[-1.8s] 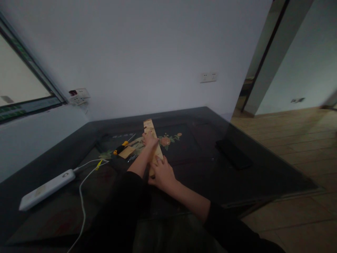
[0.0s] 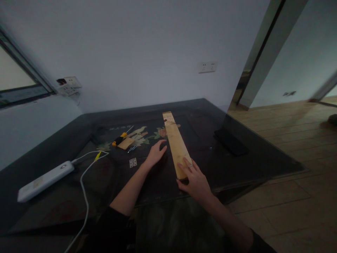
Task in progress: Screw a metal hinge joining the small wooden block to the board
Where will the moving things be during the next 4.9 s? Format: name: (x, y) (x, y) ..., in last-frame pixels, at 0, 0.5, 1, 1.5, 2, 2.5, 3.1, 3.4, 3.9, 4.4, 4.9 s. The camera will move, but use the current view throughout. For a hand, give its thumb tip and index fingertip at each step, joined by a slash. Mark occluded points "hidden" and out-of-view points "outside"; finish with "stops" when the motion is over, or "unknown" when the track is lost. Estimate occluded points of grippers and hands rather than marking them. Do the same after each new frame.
long wooden board: (176, 143) (175, 143) (176, 148) (178, 151) stops
yellow and black screwdriver: (122, 137) (122, 137) (122, 137) (122, 137) (121, 136) (123, 133) (179, 132) (189, 134) (197, 144) (200, 144) (200, 144)
small wooden block: (126, 143) (126, 143) (126, 143) (126, 143) (126, 143) (126, 143) (126, 143) (128, 141) (129, 142) (139, 138) (162, 153)
left hand: (165, 146)/(167, 141) (172, 153)/(173, 146) (173, 158)/(175, 151) (175, 168)/(176, 159) (123, 137)/(122, 133) (125, 133)/(121, 135) (170, 138)/(173, 138) (128, 140)/(129, 136) (131, 144)/(125, 139) (141, 141)/(138, 133) (163, 158)/(164, 147)
right hand: (179, 180)/(178, 164) (176, 182)/(177, 165) (180, 189)/(178, 172) (188, 201)/(181, 186) (184, 154)/(181, 152) (175, 137)/(173, 141) (180, 128)/(178, 126) (185, 130)/(188, 130) (193, 141)/(195, 139) (196, 142)/(197, 139) (196, 143)/(197, 140)

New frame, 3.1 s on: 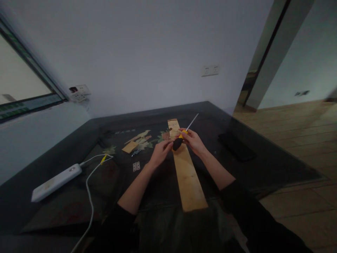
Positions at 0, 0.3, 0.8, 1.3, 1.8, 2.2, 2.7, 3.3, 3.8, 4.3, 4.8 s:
yellow and black screwdriver: (182, 136) (192, 138) (200, 149) stops
small wooden block: (130, 147) (132, 145) (133, 147) (143, 142) (165, 157) stops
bunch of silver screws: (136, 153) (136, 153) (136, 153) (136, 153) (136, 153) (136, 153) (136, 153) (137, 153) (138, 152) (169, 165) (170, 169)
left hand: (173, 143)/(175, 142) (132, 144)/(133, 141) (135, 148)/(130, 143) (144, 145)/(142, 138) (166, 162)/(167, 152) (166, 164)/(168, 153) (138, 147)/(138, 143) (136, 153)/(137, 151) (138, 153)/(139, 151) (166, 169)/(169, 168) (169, 172)/(171, 168)
right hand: (181, 132)/(180, 130) (187, 134)/(191, 134) (196, 145)/(199, 143) (199, 146)/(201, 143) (199, 147)/(201, 144) (198, 146)/(201, 143) (198, 141)/(201, 138) (198, 134)/(199, 132) (194, 135)/(194, 132) (189, 138)/(188, 136) (184, 142)/(183, 141)

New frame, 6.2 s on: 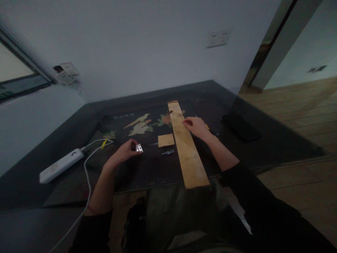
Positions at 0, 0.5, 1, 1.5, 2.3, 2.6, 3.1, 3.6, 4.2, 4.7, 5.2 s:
metal hinge: (139, 148) (153, 130) (161, 123) (166, 125) (170, 125) (170, 124) (171, 123) (171, 125) (173, 129) stops
left hand: (141, 152)/(137, 146) (155, 131)/(154, 127) (160, 121)/(160, 120) (164, 124)/(164, 121) (171, 124)/(168, 123) (169, 124)/(169, 123) (171, 126)/(172, 123) (171, 125)/(170, 123) (173, 130)/(172, 127) stops
right hand: (184, 124)/(182, 124) (169, 138)/(167, 132) (167, 143)/(164, 133) (170, 126)/(169, 124) (172, 123)/(173, 123) (172, 123)/(173, 124) (171, 124)/(173, 123) (173, 123)/(174, 122) (177, 126)/(174, 124) (177, 127)/(175, 126) (176, 129)/(175, 127)

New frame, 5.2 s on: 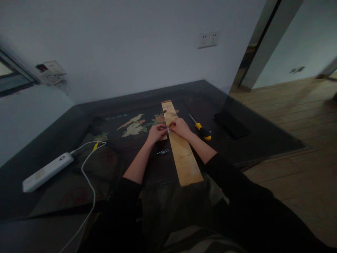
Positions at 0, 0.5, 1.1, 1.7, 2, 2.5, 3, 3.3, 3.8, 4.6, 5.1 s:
right hand: (170, 128)/(169, 127) (170, 128)/(169, 127) (170, 128)/(169, 127) (170, 128)/(169, 127) (170, 128)/(169, 127) (170, 126)/(170, 125) (162, 144)/(161, 146) (162, 148)/(160, 151) (162, 146)/(162, 148) (168, 127)/(169, 125) (170, 122)/(172, 121)

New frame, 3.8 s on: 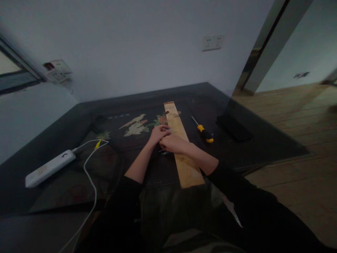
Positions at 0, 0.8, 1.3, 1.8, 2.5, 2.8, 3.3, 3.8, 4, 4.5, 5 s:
right hand: (164, 146)/(164, 149) (170, 128)/(172, 126) (173, 124)/(175, 122) (173, 126)/(174, 124) (173, 125)/(170, 124) stops

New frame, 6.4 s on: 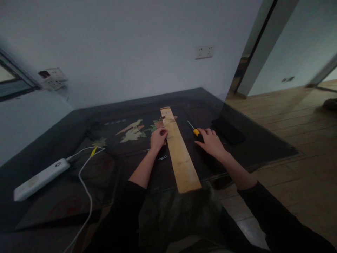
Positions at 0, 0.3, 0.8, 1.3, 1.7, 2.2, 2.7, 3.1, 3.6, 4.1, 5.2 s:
yellow and black screwdriver: (199, 134) (198, 134) (184, 106) (190, 110) (188, 115) (186, 113) (165, 109) (162, 109) (165, 109) stops
right hand: (197, 140)/(199, 130) (197, 141)/(198, 130) (186, 111)/(187, 104) (195, 104)/(198, 107) (192, 107)/(194, 107) (189, 107)/(192, 105) (162, 108)/(160, 101) (159, 108)/(153, 100) (155, 103)/(159, 99) (158, 104)/(157, 102) (159, 107)/(158, 102)

